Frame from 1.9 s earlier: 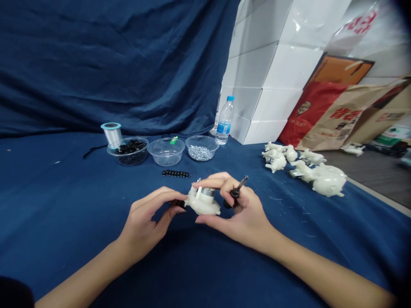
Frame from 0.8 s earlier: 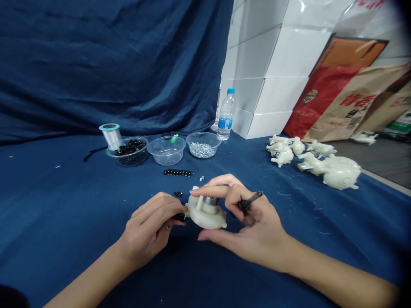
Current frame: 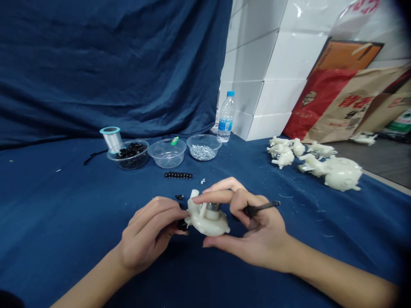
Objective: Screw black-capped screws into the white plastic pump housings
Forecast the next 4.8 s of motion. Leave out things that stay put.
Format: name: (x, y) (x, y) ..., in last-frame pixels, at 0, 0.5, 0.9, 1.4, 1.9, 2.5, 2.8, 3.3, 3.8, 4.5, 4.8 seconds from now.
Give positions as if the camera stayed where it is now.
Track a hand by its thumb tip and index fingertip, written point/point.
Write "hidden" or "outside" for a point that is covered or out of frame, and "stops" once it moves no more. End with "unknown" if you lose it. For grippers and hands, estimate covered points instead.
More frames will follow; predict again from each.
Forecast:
white plastic pump housing: (208, 219) (206, 213) (187, 222) (161, 282) (160, 268) (164, 259) (165, 253) stops
black-handled screwdriver: (253, 210) (240, 190) (227, 181) (187, 209) (197, 202) (220, 186) (218, 196) (212, 199) (211, 200) (209, 196) (207, 197)
small black plastic cap: (182, 225) (182, 213) (168, 206) outside (129, 290) (151, 237) (160, 227) (159, 223) (164, 221) (171, 220) (171, 220)
small silver screw: hidden hidden hidden hidden (182, 218) (188, 208) (184, 220) (179, 224) (176, 224) stops
left hand: (179, 219)/(188, 217) (180, 212)/(188, 210) (169, 211)/(177, 213) (119, 299)/(140, 295) (129, 286)/(139, 277) (157, 239)/(158, 239) (169, 230)/(169, 229) (161, 221)/(165, 223) (169, 221)/(172, 221) (177, 223)/(179, 228) (177, 223)/(178, 230)
right hand: (205, 245)/(248, 226) (204, 241)/(235, 208) (210, 201)/(219, 196) (178, 225)/(182, 225) (187, 216)/(202, 214) (188, 209)/(218, 202) (185, 221)/(214, 216) (180, 223)/(210, 218) (180, 223)/(210, 220) (175, 226)/(209, 211) (172, 226)/(208, 211)

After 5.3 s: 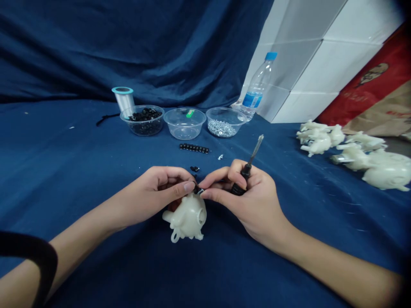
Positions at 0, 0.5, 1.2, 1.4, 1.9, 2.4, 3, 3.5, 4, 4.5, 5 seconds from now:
black-handled screwdriver: (246, 170) (250, 169) (248, 171) (248, 171) (247, 175) (246, 176) (244, 173) (243, 158) (246, 185) (242, 190) (243, 195)
left hand: (200, 184)/(202, 191) (199, 180)/(204, 182) (203, 188)/(205, 188) (205, 183)/(205, 187) (204, 187)/(208, 193) (203, 193)/(209, 197) (201, 188)/(206, 194) (204, 184)/(204, 198) (205, 188)/(203, 197) (204, 192)/(201, 200) (205, 186)/(197, 204)
right hand: (200, 189)/(241, 187) (206, 187)/(245, 187) (204, 188)/(242, 186) (205, 189)/(242, 187) (202, 191)/(241, 191) (202, 192)/(243, 196) (200, 195)/(241, 192) (229, 166)/(231, 174) (264, 190)/(249, 182) (258, 192)/(241, 185) (255, 200)/(237, 186)

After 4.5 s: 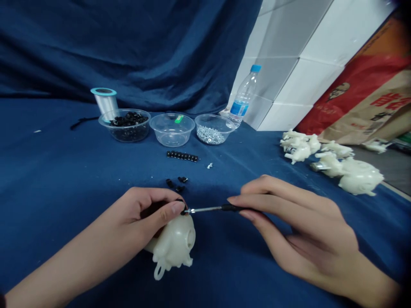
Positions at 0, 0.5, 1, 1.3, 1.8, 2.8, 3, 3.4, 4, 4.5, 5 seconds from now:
white plastic pump housing: (174, 242) (174, 241) (174, 241) (174, 241) (174, 242) (187, 257) (187, 257) (186, 257) (184, 260) (185, 259) (185, 256)
black-handled screwdriver: (232, 208) (233, 211) (234, 212) (231, 215) (231, 217) (246, 186) (248, 194) (246, 194) (240, 199) (243, 215) (240, 217)
small black plastic cap: (184, 209) (182, 206) (180, 206) (180, 205) (180, 207) (191, 217) (191, 217) (190, 216) (190, 222) (190, 217) (188, 215)
small silver screw: (189, 210) (186, 210) (186, 211) (186, 211) (186, 212) (198, 221) (198, 220) (198, 222) (197, 223) (199, 223) (197, 220)
left hand: (191, 211)/(188, 218) (192, 204)/(183, 225) (192, 199)/(183, 225) (190, 200)/(183, 223) (190, 203)/(185, 219) (196, 212)/(196, 221) (199, 206)/(197, 221) (200, 210)/(196, 206) (193, 217)/(201, 211) (195, 213)/(202, 209) (192, 213)/(196, 211)
right hand: (249, 209)/(232, 203) (246, 216)/(227, 202) (234, 220)/(227, 207) (232, 223)/(225, 215) (233, 221)/(227, 215) (243, 193)/(235, 187) (242, 199)/(241, 185) (240, 200)/(240, 188) (239, 203)/(238, 196) (249, 213)/(244, 214) (245, 220)/(240, 216)

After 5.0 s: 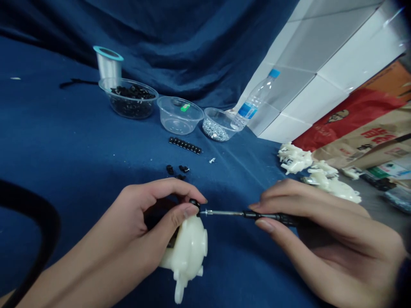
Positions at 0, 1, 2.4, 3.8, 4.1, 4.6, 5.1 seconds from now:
white plastic pump housing: (188, 249) (187, 252) (187, 254) (186, 257) (183, 260) stops
black-handled screwdriver: (256, 216) (253, 218) (255, 228) (256, 220) (255, 226) (256, 228) (256, 232)
small black plastic cap: (195, 205) (196, 210) (196, 209) (198, 213) (197, 214) (197, 215) (197, 218)
small silver screw: (204, 212) (203, 214) (204, 216) (205, 218) (205, 223) stops
right hand: (258, 219)/(259, 214) (249, 223)/(247, 211) (270, 237)/(265, 236) (255, 222)/(249, 216) (259, 227)/(250, 223) (256, 224)/(248, 224) (255, 238)/(245, 228)

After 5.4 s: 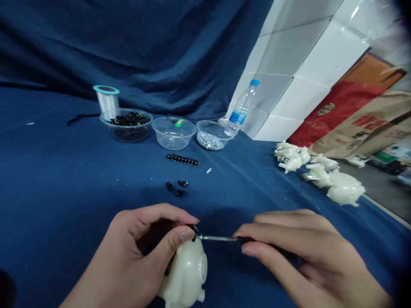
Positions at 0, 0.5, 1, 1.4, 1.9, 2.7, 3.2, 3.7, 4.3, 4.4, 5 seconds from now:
black-handled screwdriver: (246, 240) (244, 244) (243, 241) (243, 242) (250, 241) (242, 234) (240, 235) (247, 239) (240, 234) (237, 235) (241, 236)
right hand: (247, 249)/(234, 241) (250, 254)/(229, 237) (249, 247)/(235, 238) (245, 247)/(230, 243) (245, 251)/(233, 237) (234, 239)/(231, 238) (246, 242)/(226, 237) (236, 251)/(228, 233) (232, 232)/(228, 244) (228, 229)/(229, 250) (239, 241)/(227, 243)

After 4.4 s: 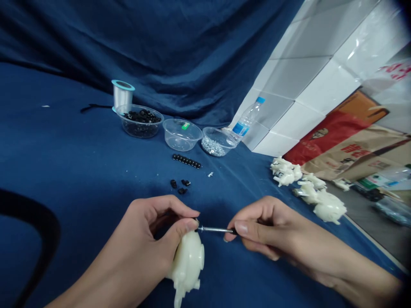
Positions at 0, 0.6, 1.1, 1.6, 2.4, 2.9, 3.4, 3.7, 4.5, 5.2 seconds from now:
white plastic pump housing: (188, 262) (187, 263) (187, 262) (186, 262) (185, 258) (184, 256) (184, 266) (183, 262) (192, 254) (191, 256)
black-handled screwdriver: (238, 231) (240, 232) (240, 235) (233, 230) (242, 236) (239, 232) (241, 227) (239, 218) (236, 218) (232, 222)
small black plastic cap: (196, 222) (195, 223) (195, 223) (195, 222) (195, 226) (194, 225) (199, 221) (191, 215) (187, 212) (187, 219)
small silver screw: (201, 228) (200, 229) (201, 228) (200, 228) (200, 230) (199, 227) (204, 221) (200, 216) (194, 213) (194, 218)
left hand: (203, 217)/(199, 222) (201, 213)/(199, 221) (200, 216)/(197, 221) (200, 217)/(198, 221) (204, 269)/(203, 214) (201, 253)/(207, 209) (192, 218)/(218, 201) (184, 214)/(198, 211) (189, 212)/(187, 206) (186, 218)/(187, 218)
right hand: (231, 224)/(228, 244) (239, 236)/(227, 237) (240, 245)/(226, 235) (225, 230)/(229, 249) (232, 246)/(227, 239) (231, 239)/(218, 227) (230, 229)/(219, 225) (228, 219)/(213, 214) (234, 222)/(218, 206) (234, 229)/(218, 212)

